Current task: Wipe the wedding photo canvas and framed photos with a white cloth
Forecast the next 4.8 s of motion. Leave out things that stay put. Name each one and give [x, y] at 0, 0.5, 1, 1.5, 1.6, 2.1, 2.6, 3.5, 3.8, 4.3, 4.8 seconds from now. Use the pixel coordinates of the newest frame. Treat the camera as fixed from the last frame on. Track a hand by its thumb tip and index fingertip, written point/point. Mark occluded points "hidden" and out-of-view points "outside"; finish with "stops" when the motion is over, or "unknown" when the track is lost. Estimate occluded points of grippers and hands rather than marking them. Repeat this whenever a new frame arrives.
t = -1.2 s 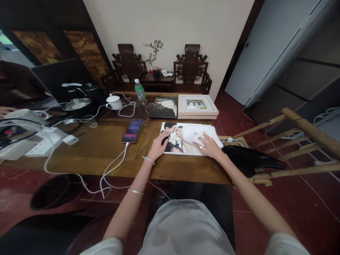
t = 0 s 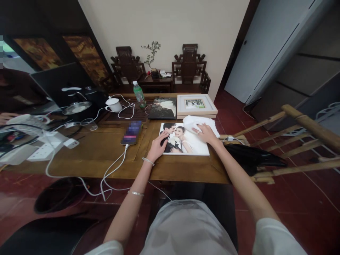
white cloth: [201, 127] [198, 147] [202, 127] [195, 148] [192, 143] [196, 129] [188, 135] [190, 140] [194, 129] [197, 134] [201, 138]
right hand: [193, 129]/[192, 130] [193, 157]/[190, 157] [194, 129]/[193, 129] [189, 160]/[185, 159] [187, 154]/[184, 152] [188, 134]/[185, 133] [181, 144]/[179, 141] [184, 151]/[181, 148] [187, 135]/[183, 133] [191, 143]/[187, 139] [193, 147]/[191, 143]

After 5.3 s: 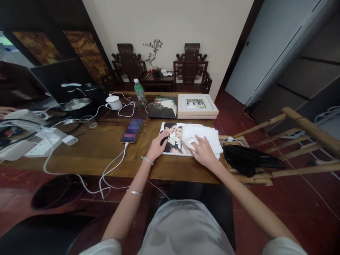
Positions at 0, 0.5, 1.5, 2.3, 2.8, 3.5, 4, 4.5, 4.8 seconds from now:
white cloth: [202, 140] [205, 130] [207, 132] [206, 130] [205, 144] [206, 146] [206, 131] [207, 145] [206, 137]
right hand: [193, 150]/[189, 145] [198, 135]/[195, 132] [198, 136]/[198, 135] [198, 134]/[197, 134] [199, 152]/[198, 152] [199, 155]/[197, 156] [198, 133]/[200, 136] [200, 154]/[200, 155] [198, 141]/[200, 144]

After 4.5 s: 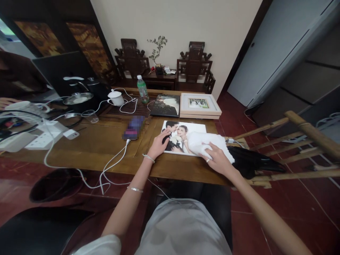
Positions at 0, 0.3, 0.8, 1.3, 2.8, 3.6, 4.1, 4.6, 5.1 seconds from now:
white cloth: [209, 146] [208, 137] [209, 136] [208, 141] [208, 145] [206, 136] [205, 141] stops
right hand: [202, 154]/[201, 155] [200, 141]/[202, 144] [201, 141]/[199, 141] [200, 146]/[200, 147] [201, 155]/[198, 155] [198, 144]/[195, 142] [199, 148]/[196, 148] stops

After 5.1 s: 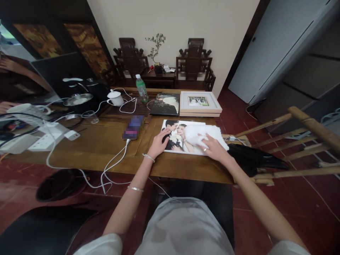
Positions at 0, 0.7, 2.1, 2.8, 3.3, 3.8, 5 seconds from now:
white cloth: [206, 137] [204, 148] [204, 128] [197, 143] [210, 134] [212, 134] [209, 142]
right hand: [200, 145]/[198, 145] [200, 161]/[195, 161] [197, 133]/[194, 132] [194, 156]/[191, 157] [205, 138]/[212, 144] [203, 139]/[202, 141] [201, 150]/[198, 149]

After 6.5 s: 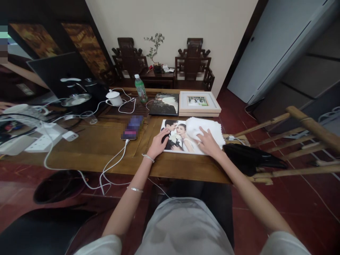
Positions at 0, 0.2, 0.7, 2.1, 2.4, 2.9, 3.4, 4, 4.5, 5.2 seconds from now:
white cloth: [205, 132] [204, 144] [205, 122] [190, 148] [192, 135] [193, 137] [199, 128] [191, 143] [202, 126] [191, 140]
right hand: [197, 140]/[194, 138] [199, 155]/[194, 154] [198, 122]/[199, 126] [185, 160]/[182, 160] [185, 144]/[187, 146] [184, 146]/[184, 146] [191, 131]/[191, 134] [189, 156]/[188, 159] [194, 129]/[194, 131] [190, 148]/[194, 152]

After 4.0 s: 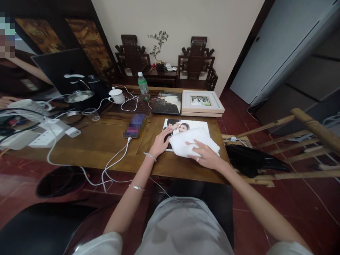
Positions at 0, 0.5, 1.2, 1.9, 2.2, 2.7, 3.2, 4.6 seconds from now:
white cloth: [193, 143] [206, 126] [194, 140] [185, 140] [202, 134] [195, 135] [208, 130] [205, 131]
left hand: [171, 137]/[175, 132] [171, 136]/[174, 132] [171, 136]/[174, 131] [165, 131]/[167, 122] [171, 136]/[174, 130] [170, 136]/[173, 130] stops
right hand: [191, 156]/[190, 159] [197, 129]/[196, 131] [193, 148]/[197, 152] [177, 154]/[177, 154] [199, 139]/[203, 145] [188, 144]/[185, 143] [204, 131]/[205, 136] [198, 138]/[194, 138]

